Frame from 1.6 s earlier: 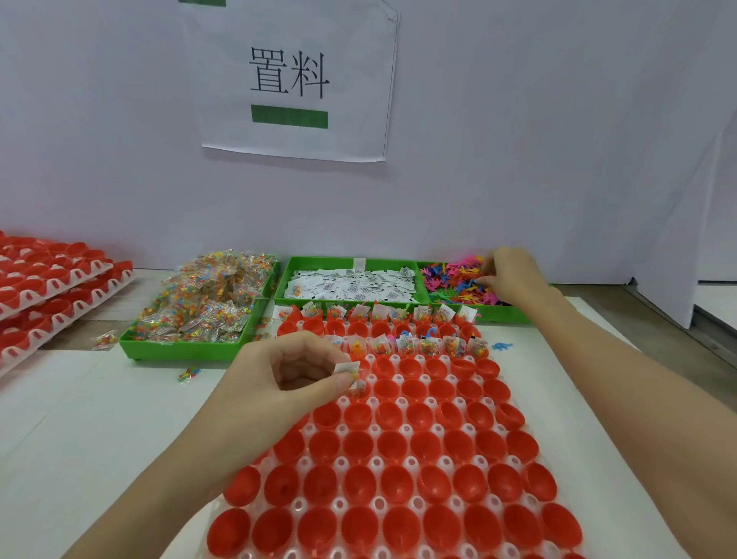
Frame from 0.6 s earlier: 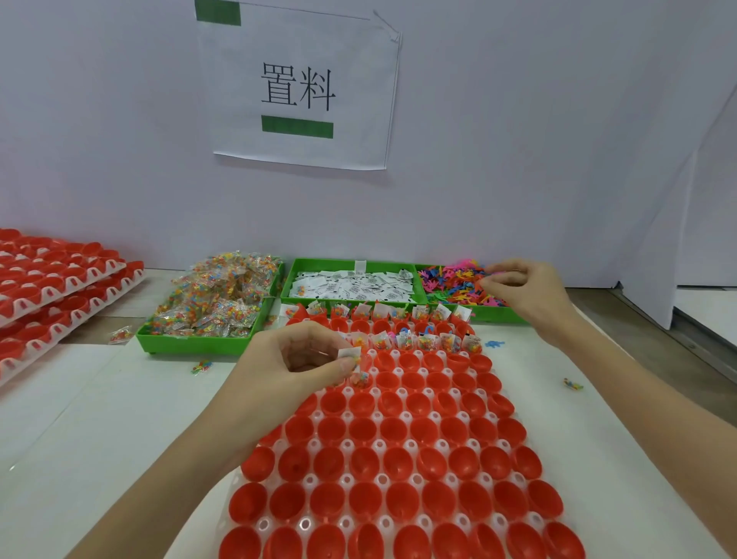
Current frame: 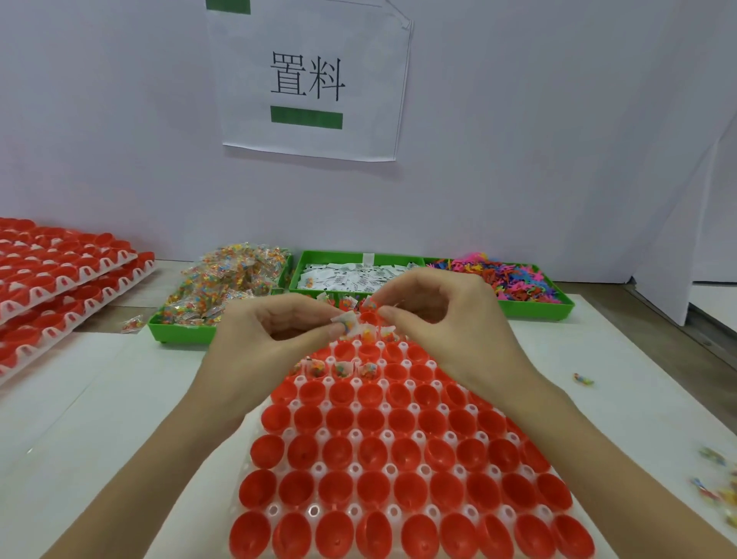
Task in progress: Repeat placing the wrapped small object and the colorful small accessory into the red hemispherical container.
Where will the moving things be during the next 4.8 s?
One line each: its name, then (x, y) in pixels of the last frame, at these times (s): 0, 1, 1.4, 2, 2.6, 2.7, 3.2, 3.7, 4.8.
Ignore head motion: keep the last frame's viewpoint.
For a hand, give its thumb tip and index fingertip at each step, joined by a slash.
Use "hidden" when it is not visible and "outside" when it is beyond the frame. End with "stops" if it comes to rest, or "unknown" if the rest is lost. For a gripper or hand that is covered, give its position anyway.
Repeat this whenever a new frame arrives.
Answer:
small clear packet with white slip: (346, 322) (408, 347) (397, 366) stops
left hand: (345, 331)/(344, 314) (408, 350)/(401, 340) (400, 364)/(393, 357) (400, 370)/(397, 365) (396, 364)/(405, 368) (387, 367)/(405, 372) (358, 319)/(364, 317) (206, 326)/(207, 324) (289, 316)/(295, 298)
right hand: (383, 313)/(378, 300) (414, 350)/(414, 339) (407, 371)/(406, 362) (404, 377)/(402, 375) (407, 371)/(400, 367) (406, 370)/(400, 366) (431, 331)/(427, 342) (456, 316)/(443, 321) (464, 314)/(451, 318)

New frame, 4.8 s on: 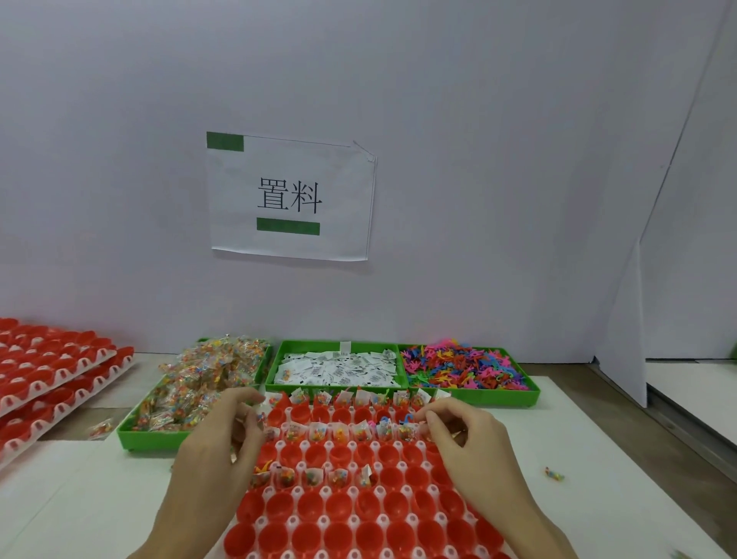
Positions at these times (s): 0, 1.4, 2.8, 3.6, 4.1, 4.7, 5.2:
small clear candy packet: (260, 411) hidden (264, 427) (274, 428) (272, 422) (314, 435) (345, 461)
small white paper slip: hidden hidden hidden (373, 371) (387, 368) (376, 440) (350, 460)
left hand: (260, 423)/(266, 407) (264, 428)/(273, 411) (273, 431)/(274, 424) (280, 436)/(285, 429) (277, 434)/(280, 425) (310, 440)/(317, 427) (347, 471)/(339, 462)
right hand: (429, 415)/(415, 421) (468, 361)/(458, 359) (366, 379)/(374, 375) (370, 370)/(376, 373) (391, 362)/(386, 364) (383, 431)/(369, 427) (351, 454)/(345, 448)

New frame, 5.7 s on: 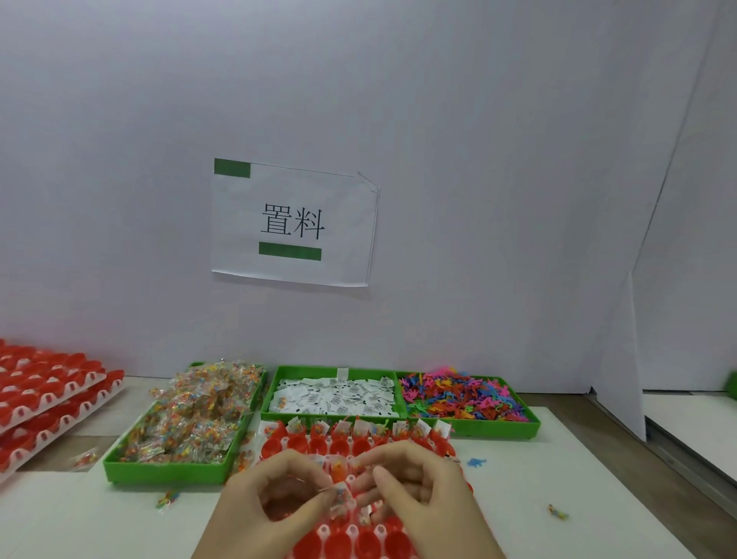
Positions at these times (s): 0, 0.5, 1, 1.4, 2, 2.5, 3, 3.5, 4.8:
small clear candy packet: (339, 499) (313, 481) (315, 485) (315, 488) (340, 500) (373, 510) (401, 504) (394, 515) (392, 516)
small white paper slip: (340, 494) (313, 475) (315, 481) (315, 483) (338, 492) (375, 504) (401, 500) hidden hidden
small red plastic accessory: hidden hidden hidden hidden (397, 462) (375, 487) hidden hidden hidden
left hand: (341, 505)/(328, 495) (314, 488)/(308, 476) (310, 491)/(310, 481) (313, 488)/(312, 478) (338, 501)/(336, 486) (370, 505)/(367, 494) (403, 499)/(396, 492) (395, 515)/(398, 508) (396, 508)/(394, 495)
right hand: (378, 480)/(364, 469) (454, 418)/(439, 409) (434, 409)/(436, 405) (447, 395)/(446, 398) (405, 464)/(397, 450) (382, 496)/(376, 486) (406, 500)/(400, 491) (396, 512)/(400, 505) (435, 450)/(424, 489)

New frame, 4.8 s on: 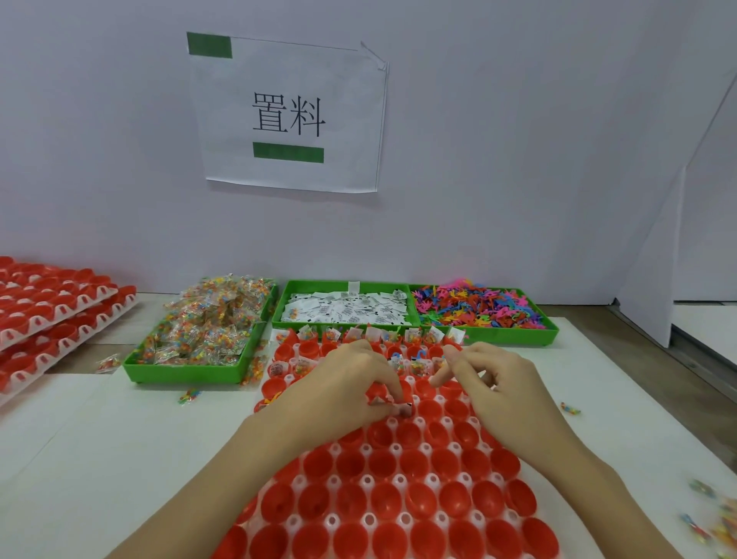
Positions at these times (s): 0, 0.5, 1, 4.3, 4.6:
left hand: (407, 402)/(406, 392) (228, 350)/(223, 319) (207, 350)/(202, 362) unknown
right hand: (448, 347)/(435, 385) (461, 340)/(448, 379) (459, 343)/(446, 382) (404, 296)/(409, 305) (407, 306)/(404, 316)

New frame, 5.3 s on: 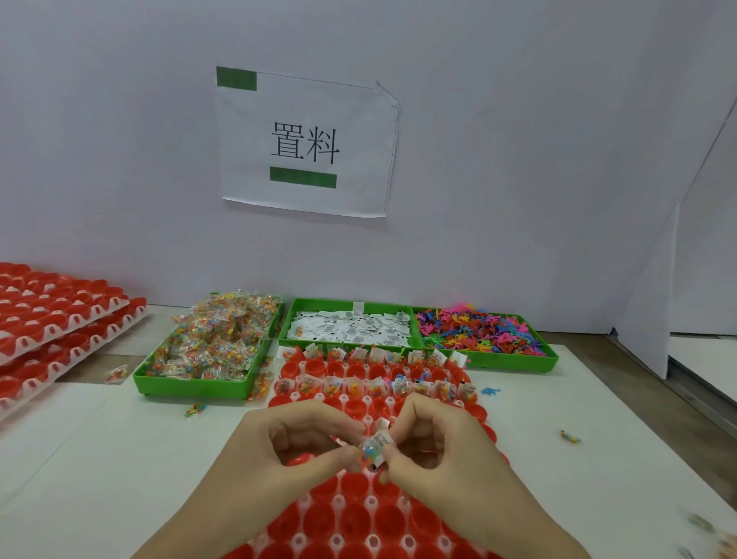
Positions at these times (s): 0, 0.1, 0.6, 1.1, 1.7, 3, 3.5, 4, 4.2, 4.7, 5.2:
small clear candy packet: (371, 453) (369, 455) (366, 449) (344, 431) (337, 429) (340, 423) (335, 420) (361, 441) (371, 450) (415, 423) (435, 416)
small white paper slip: (380, 443) (376, 445) (360, 440) (336, 431) (329, 425) (332, 420) (327, 416) (353, 440) (364, 450) hidden hidden
small pink plastic accessory: hidden hidden hidden hidden hidden hidden (489, 322) (418, 390) (389, 433) hidden hidden
left hand: (356, 451)/(362, 429) (356, 451)/(360, 426) (358, 460)/(357, 428) (339, 447)/(334, 434) (331, 446)/(326, 428) (334, 437)/(332, 415) (329, 435)/(326, 410) (352, 453)/(348, 432) (363, 464)/(361, 444) (413, 428)/(410, 417) (445, 420)/(436, 415)
right hand: (380, 451)/(396, 451) (374, 451)/(386, 454) (374, 426)/(367, 440) (482, 351)/(469, 347) (508, 338)/(514, 335) (469, 322)/(471, 328) (483, 327)/(491, 321) (421, 394)/(410, 382) (396, 435)/(388, 427) (425, 428)/(422, 420) (446, 418)/(442, 411)

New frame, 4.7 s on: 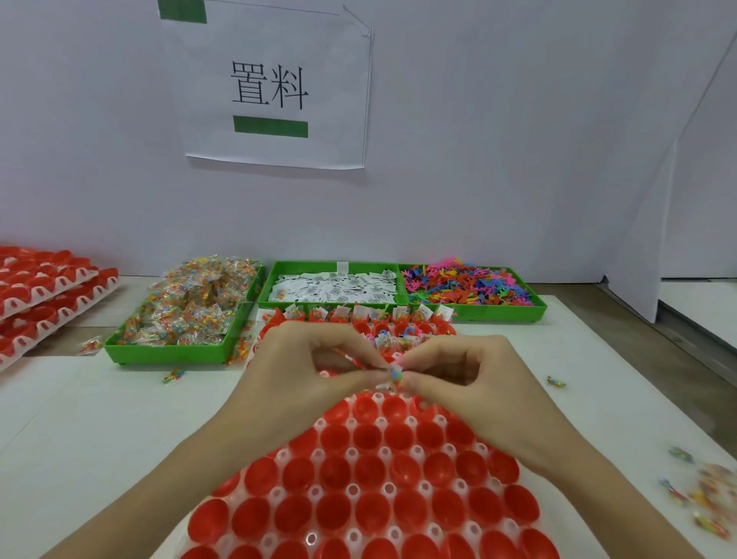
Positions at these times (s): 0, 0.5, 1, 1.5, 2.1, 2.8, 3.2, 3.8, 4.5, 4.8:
small clear candy packet: (395, 375) (419, 368) (417, 383) stops
left hand: (389, 378)/(385, 368) (426, 371)/(417, 367) (422, 376)/(418, 379) (424, 373)/(419, 367) (309, 345)/(305, 353) (221, 322)/(209, 323) (206, 343)/(193, 336) (171, 339)/(180, 326) (193, 333)/(192, 332) (196, 324)/(195, 320)
right hand: (402, 378)/(398, 371) (428, 369)/(424, 363) (424, 382)/(419, 380) (427, 367)/(431, 368) (454, 332)/(444, 331) (410, 325)/(410, 324) (416, 318)/(413, 320) (438, 271)/(439, 272) (384, 296)/(385, 298) (387, 269)/(384, 274)

